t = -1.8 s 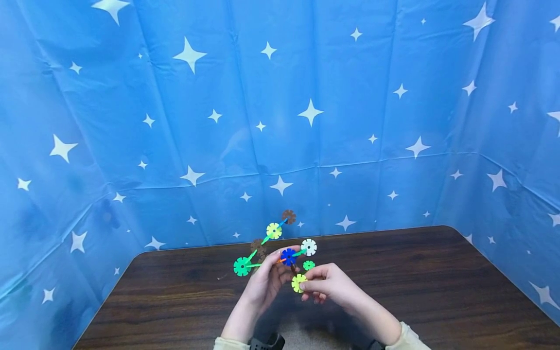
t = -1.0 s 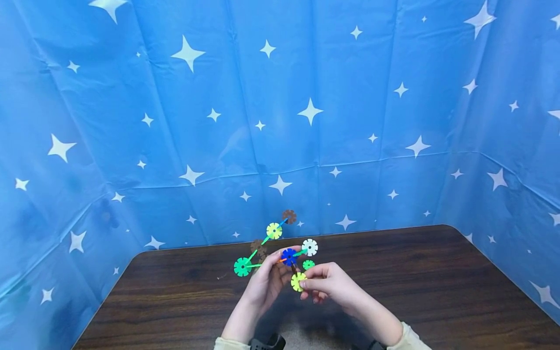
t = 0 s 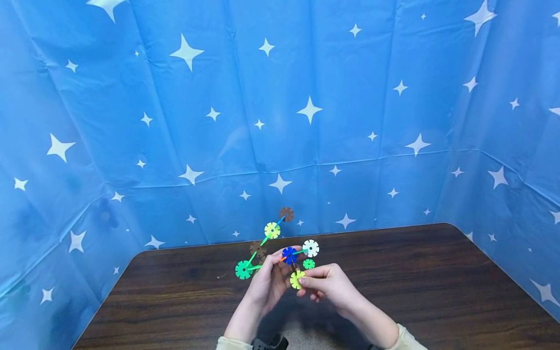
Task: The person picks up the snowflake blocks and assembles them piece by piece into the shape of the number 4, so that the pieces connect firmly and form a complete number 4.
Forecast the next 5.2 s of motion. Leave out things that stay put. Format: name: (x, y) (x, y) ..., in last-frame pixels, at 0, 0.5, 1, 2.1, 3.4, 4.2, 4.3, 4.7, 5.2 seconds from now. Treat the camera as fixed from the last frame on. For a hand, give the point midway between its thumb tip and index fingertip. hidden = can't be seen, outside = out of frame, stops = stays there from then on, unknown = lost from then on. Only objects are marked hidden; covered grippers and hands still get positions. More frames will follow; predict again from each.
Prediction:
right hand: (289, 273) (290, 271) (290, 273) (290, 273) (289, 272) (308, 262) (308, 263) (305, 264) (307, 267)

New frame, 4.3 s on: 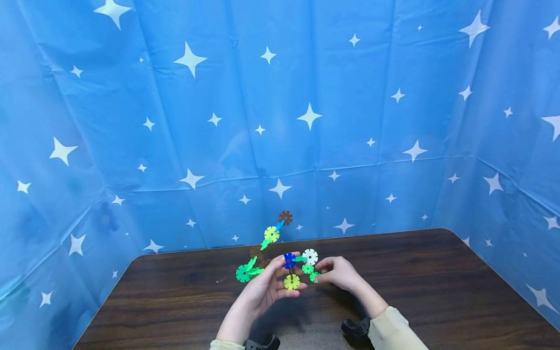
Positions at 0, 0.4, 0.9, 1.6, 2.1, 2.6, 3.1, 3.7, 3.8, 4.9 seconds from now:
green snowflake block: (315, 277) (315, 277) (316, 278) (319, 263) (311, 240) (299, 244) (293, 250) stops
right hand: (307, 267) (305, 269) (306, 272) (310, 253) (303, 231) (292, 234) (285, 238) (284, 240) (284, 240) (284, 253)

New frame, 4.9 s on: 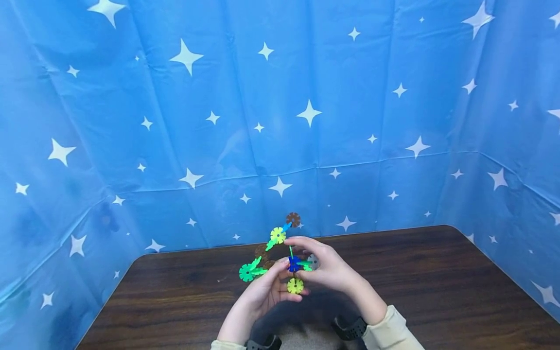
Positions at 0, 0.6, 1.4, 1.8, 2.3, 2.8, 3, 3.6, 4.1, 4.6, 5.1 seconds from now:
green snowflake block: (308, 267) (308, 267) (308, 267) (308, 267) (308, 267) (308, 267) (308, 267) (308, 267) (310, 265) (313, 251) (305, 230)
right hand: (284, 251) (284, 252) (285, 253) (285, 254) (292, 246) (300, 250) (300, 251) (300, 262) (302, 260) (304, 243) (298, 221)

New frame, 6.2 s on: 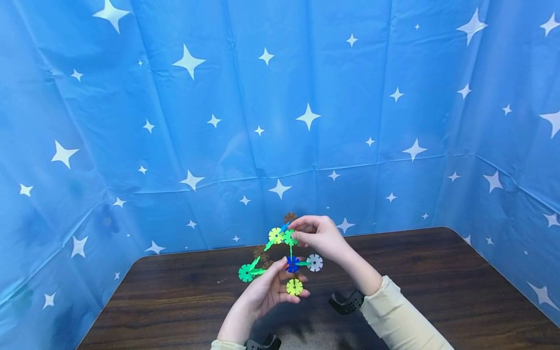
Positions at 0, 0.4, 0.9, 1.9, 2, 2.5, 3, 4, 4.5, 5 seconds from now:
right hand: (284, 228) (282, 228) (281, 228) (278, 228) (278, 230) (282, 242) (284, 241) (282, 261) stops

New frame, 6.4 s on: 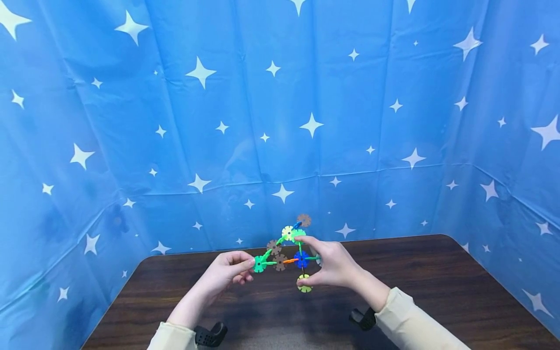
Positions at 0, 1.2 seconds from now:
multicolored snowflake block assembly: (288, 250) (281, 269)
green snowflake block: (300, 248) (292, 268)
green snowflake block: (298, 236) (292, 262)
left hand: (253, 257) (253, 272)

